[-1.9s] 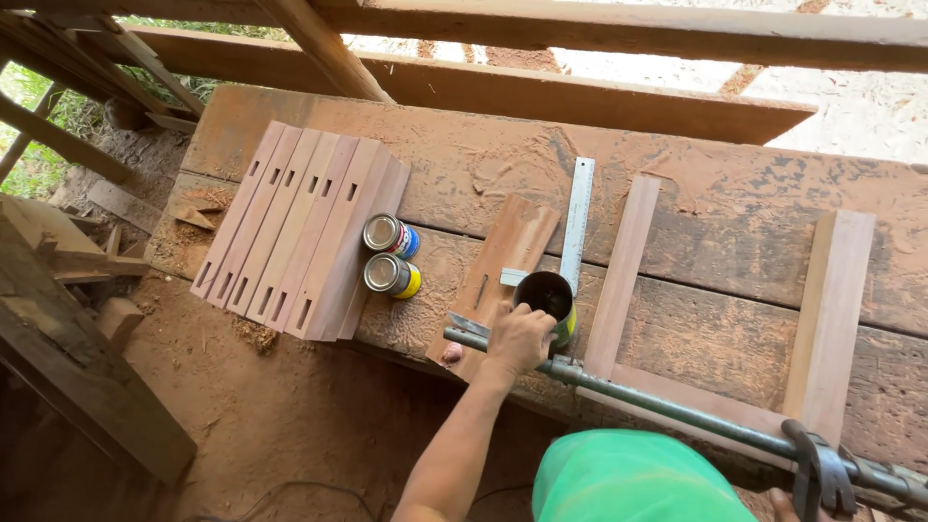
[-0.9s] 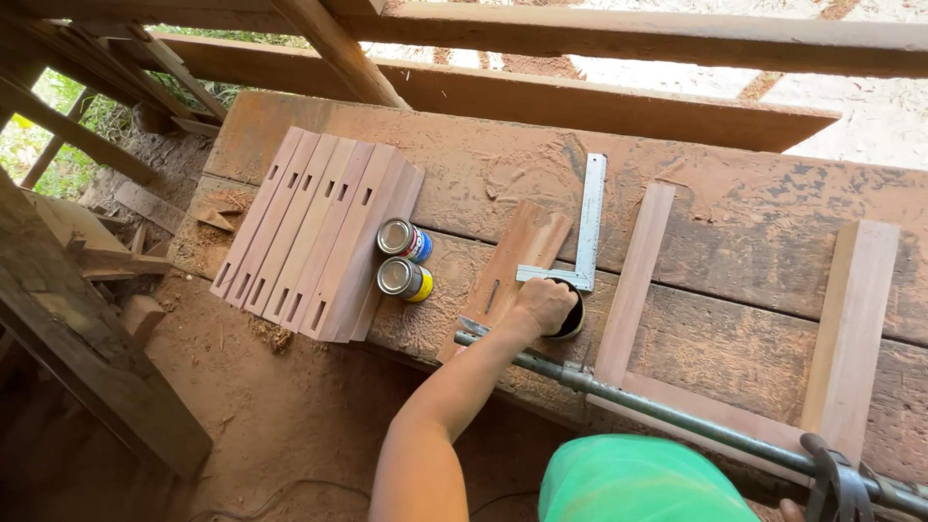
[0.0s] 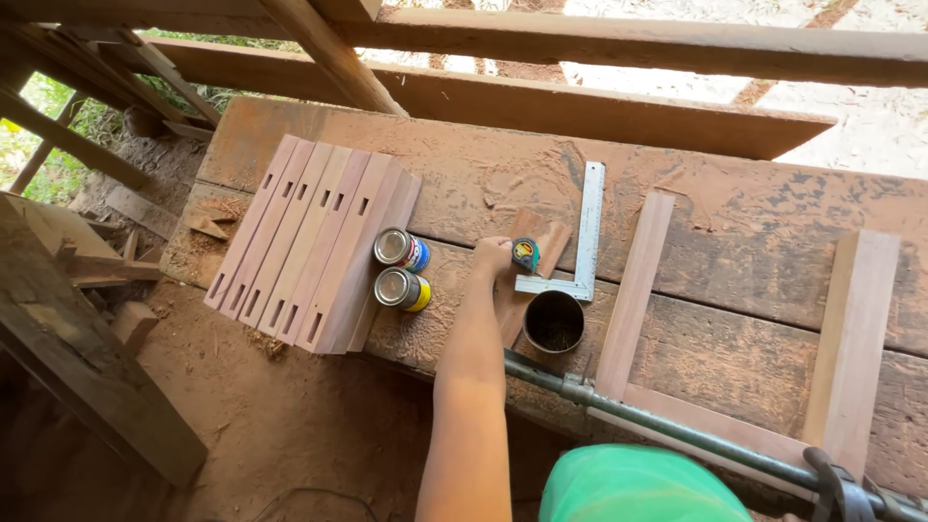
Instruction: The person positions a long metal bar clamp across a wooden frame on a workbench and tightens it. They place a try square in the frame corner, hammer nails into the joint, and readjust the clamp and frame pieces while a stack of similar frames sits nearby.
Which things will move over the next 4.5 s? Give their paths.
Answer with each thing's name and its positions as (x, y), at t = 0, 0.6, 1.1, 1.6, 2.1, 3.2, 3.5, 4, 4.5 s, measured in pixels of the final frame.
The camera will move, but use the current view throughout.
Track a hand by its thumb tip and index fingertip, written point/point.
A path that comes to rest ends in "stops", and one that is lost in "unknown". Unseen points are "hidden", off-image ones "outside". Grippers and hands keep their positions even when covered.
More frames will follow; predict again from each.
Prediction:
claw hammer: (837, 496) (834, 500) (840, 509) outside outside outside outside outside outside
left hand: (505, 244)/(505, 242) (496, 262)/(497, 257) (545, 258)/(547, 255) (559, 259)/(562, 258) (711, 396)/(719, 383) (831, 455)/(832, 450) (833, 456)/(835, 451) (842, 459)/(842, 455) (844, 465)/(846, 466)
right hand: (800, 482)/(811, 451) (802, 477)/(806, 463) (802, 510)/(818, 464) outside/(825, 504) outside outside outside outside outside

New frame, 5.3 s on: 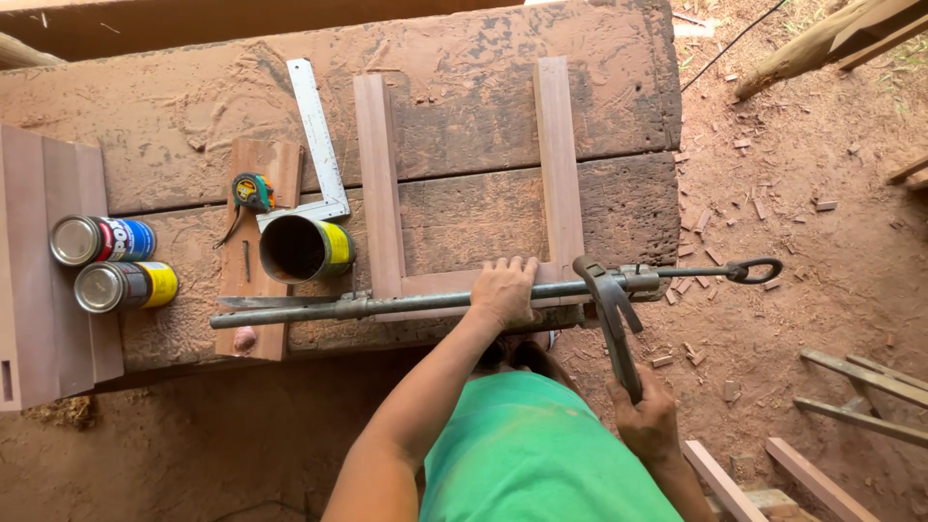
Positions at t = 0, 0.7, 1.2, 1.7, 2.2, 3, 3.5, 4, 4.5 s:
claw hammer: (615, 334) (637, 342) (644, 341) (638, 336) (600, 323) (599, 319) (600, 315) stops
left hand: (539, 313)/(531, 258) (558, 264)/(560, 262) (558, 260)/(558, 256) (560, 259)/(559, 256) (560, 263)/(559, 264) (513, 289)/(515, 263) stops
right hand: (613, 383)/(615, 382) (627, 391)/(625, 390) (633, 390)/(627, 386) (630, 384)/(626, 386) (605, 368)/(604, 365) (602, 361)/(603, 367) (604, 360)/(606, 368) (602, 359)/(602, 364) (605, 358)/(609, 354)

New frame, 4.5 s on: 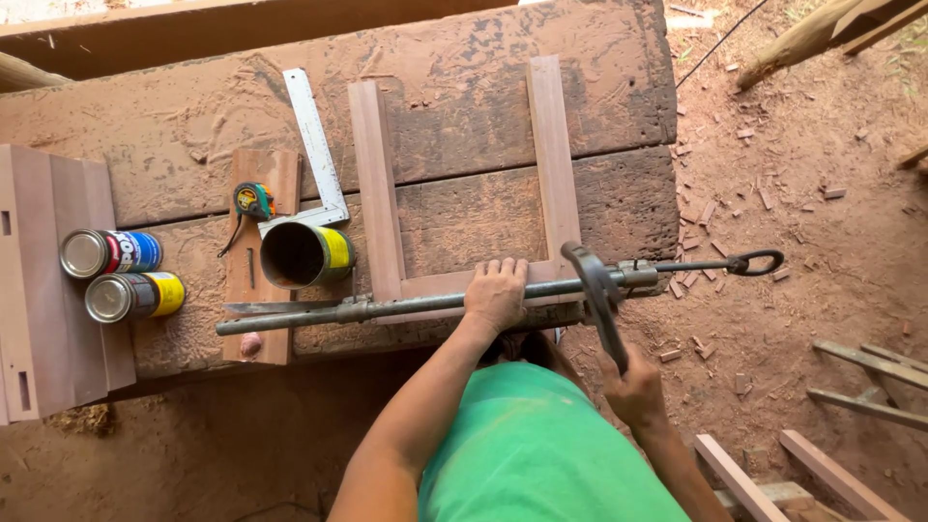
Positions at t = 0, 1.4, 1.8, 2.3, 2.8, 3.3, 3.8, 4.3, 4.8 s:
left hand: (516, 291)/(515, 266) (516, 293)/(515, 264) (519, 303)/(518, 264) (516, 291)/(516, 268) (515, 292)/(516, 264) (518, 300)/(515, 264) (516, 289)/(514, 268) (524, 309)/(505, 263) (226, 243)/(228, 236)
right hand: (604, 358)/(608, 354) (606, 351)/(607, 353) (598, 344)/(606, 356) (605, 351)/(606, 356) (609, 354)/(604, 351) (592, 351)/(596, 363) (599, 355)/(603, 364) (599, 349)/(605, 353) (605, 354)/(615, 377)

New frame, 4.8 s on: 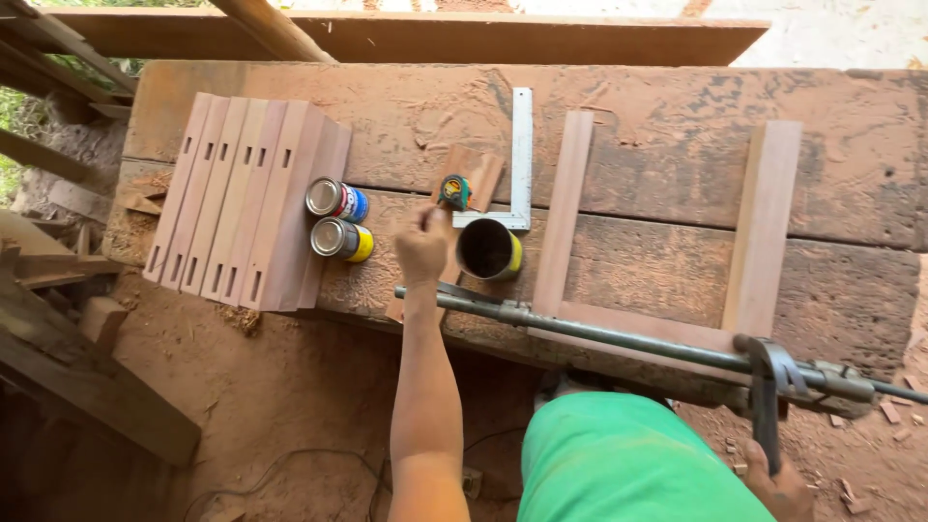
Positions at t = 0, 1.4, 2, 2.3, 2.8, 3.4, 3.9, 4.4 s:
claw hammer: (766, 409) (768, 397) (756, 395) (761, 389) (728, 424) (648, 413) (630, 403) (584, 368)
left hand: (437, 216)/(439, 211) (466, 238)/(462, 245) (511, 310)/(512, 300) (514, 295)/(517, 288) (527, 294)/(537, 280) (541, 299)/(543, 299) stops
right hand: (749, 443)/(750, 472) (756, 437)/(749, 459) (751, 425)/(747, 461) (754, 424)/(751, 460) (704, 444)/(693, 453) (626, 450)/(623, 448) (609, 443)/(610, 438) (579, 410)/(583, 408)

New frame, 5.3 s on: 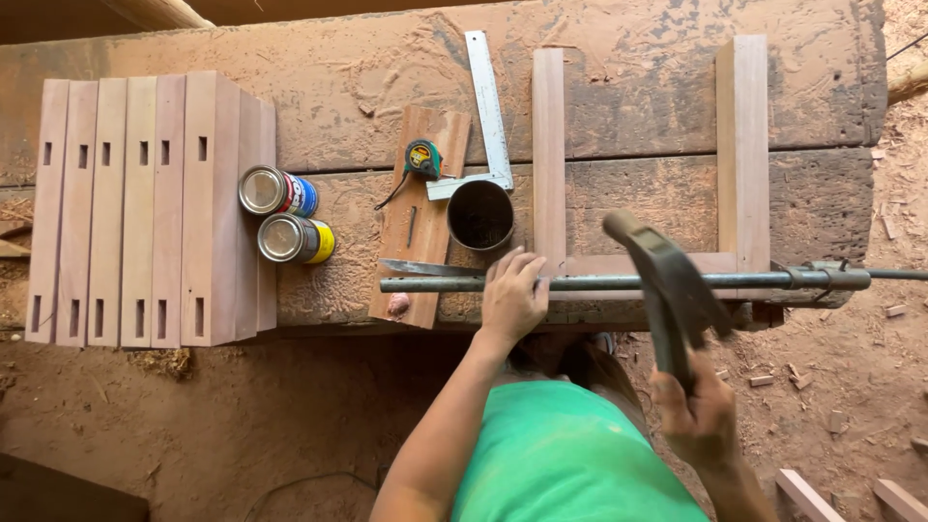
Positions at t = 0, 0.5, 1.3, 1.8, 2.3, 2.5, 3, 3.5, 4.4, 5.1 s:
claw hammer: (666, 326) (646, 330) (622, 318) (655, 329) (705, 349) (615, 305) (616, 307) (618, 308) (651, 300) (606, 305)
left hand: (544, 280)/(543, 257) (548, 293)/(531, 266) (537, 298)/(537, 268) (538, 297)/(538, 268) (537, 296)/(537, 268) (537, 296)/(538, 269) (542, 298)/(540, 268) (546, 304)/(540, 270) (545, 302)/(539, 267) (538, 300)/(534, 266)
right hand: (658, 377)/(652, 371) (635, 375)/(630, 375) (621, 361)/(618, 367) (633, 373)/(631, 368) (653, 381)/(646, 375) (617, 342)/(616, 356) (615, 345)/(619, 360) (608, 348)/(620, 358) (625, 343)/(630, 354) (610, 343)/(621, 361)

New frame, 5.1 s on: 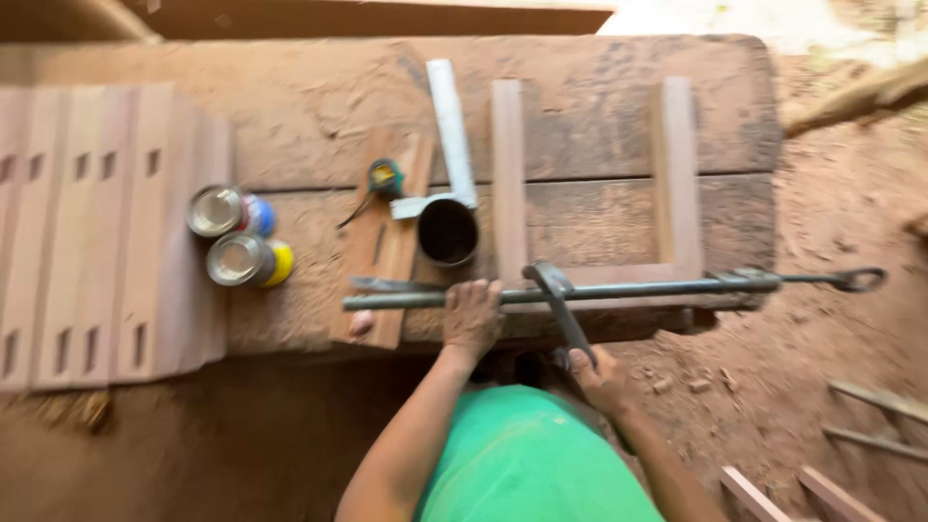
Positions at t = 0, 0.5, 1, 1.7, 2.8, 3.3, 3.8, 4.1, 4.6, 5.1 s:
claw hammer: (566, 319) (741, 379) (820, 320) (702, 170) stops
long metal bar clamp: (616, 290) (616, 290) (616, 290) (640, 298) (645, 292) (634, 288) (652, 291) (667, 284) (653, 280) (656, 277)
U-shaped wooden frame: (596, 213) (596, 213) (596, 213) (596, 213) (596, 213) (613, 218) (628, 221) (676, 217) stops
left hand: (503, 315)/(497, 282) (502, 315)/(504, 281) (604, 338)/(593, 283) (622, 313)/(614, 268) (617, 302)/(607, 274) (621, 293)/(609, 273) (617, 299)/(612, 270) (615, 292)/(597, 284) (630, 300)/(585, 296) (597, 278)/(577, 286)
right hand: (572, 352)/(583, 369) (742, 408)/(717, 411) (837, 348)/(832, 360) (845, 261)/(853, 253) (871, 275)/(854, 276) (838, 250)/(821, 252) (866, 261)/(861, 243) (924, 266)/(888, 253) (901, 260)/(872, 242) (907, 261)/(880, 251)

